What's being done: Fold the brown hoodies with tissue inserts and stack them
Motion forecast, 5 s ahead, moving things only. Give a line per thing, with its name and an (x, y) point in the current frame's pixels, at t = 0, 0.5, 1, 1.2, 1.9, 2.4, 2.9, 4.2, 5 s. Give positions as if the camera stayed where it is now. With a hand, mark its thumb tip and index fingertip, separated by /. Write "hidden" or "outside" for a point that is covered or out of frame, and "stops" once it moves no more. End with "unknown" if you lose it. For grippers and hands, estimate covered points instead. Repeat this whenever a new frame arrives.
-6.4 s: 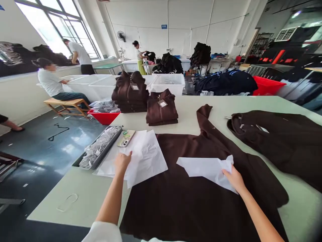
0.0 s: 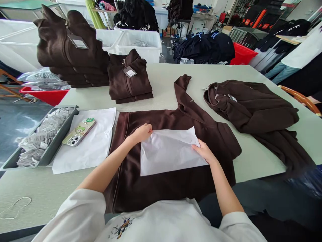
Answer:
brown hoodie: (174, 156) (174, 156) (174, 156) (174, 156) (174, 156) (174, 156) (175, 153) (174, 153) (167, 145)
white tissue sheet: (170, 151) (172, 145) (171, 141) stops
small white desiccant packet: hidden hidden hidden hidden (91, 134) (179, 148) stops
left hand: (153, 131)/(153, 131) (165, 146)/(162, 137) (49, 148)/(48, 147) (34, 159)/(31, 163) (86, 137)/(92, 141) (154, 203)/(162, 184) (149, 170)/(155, 171) (144, 178)/(147, 184) (155, 152)/(155, 154)
right hand: (192, 144)/(190, 141) (176, 140)/(176, 132) (186, 136)/(189, 128) (186, 136)/(189, 128) (186, 135)/(188, 128) (187, 135)/(188, 129) (187, 137)/(187, 129) (149, 158)/(147, 143) (199, 198)/(199, 200)

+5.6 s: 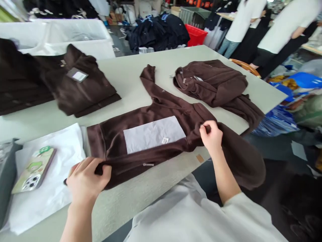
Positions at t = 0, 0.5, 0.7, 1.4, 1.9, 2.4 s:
brown hoodie: (156, 143) (161, 135) (165, 137) (164, 137) (164, 140) (162, 143)
left hand: (108, 162)/(107, 161) (99, 175)/(100, 178) (104, 184)/(107, 186) (102, 182)/(100, 181) (115, 146)/(108, 137) (111, 132)/(104, 131)
right hand: (201, 128)/(202, 129) (164, 136)/(164, 136) (170, 134)/(173, 136) (168, 130)/(171, 132) (169, 131)/(168, 130) (148, 104)/(150, 105)

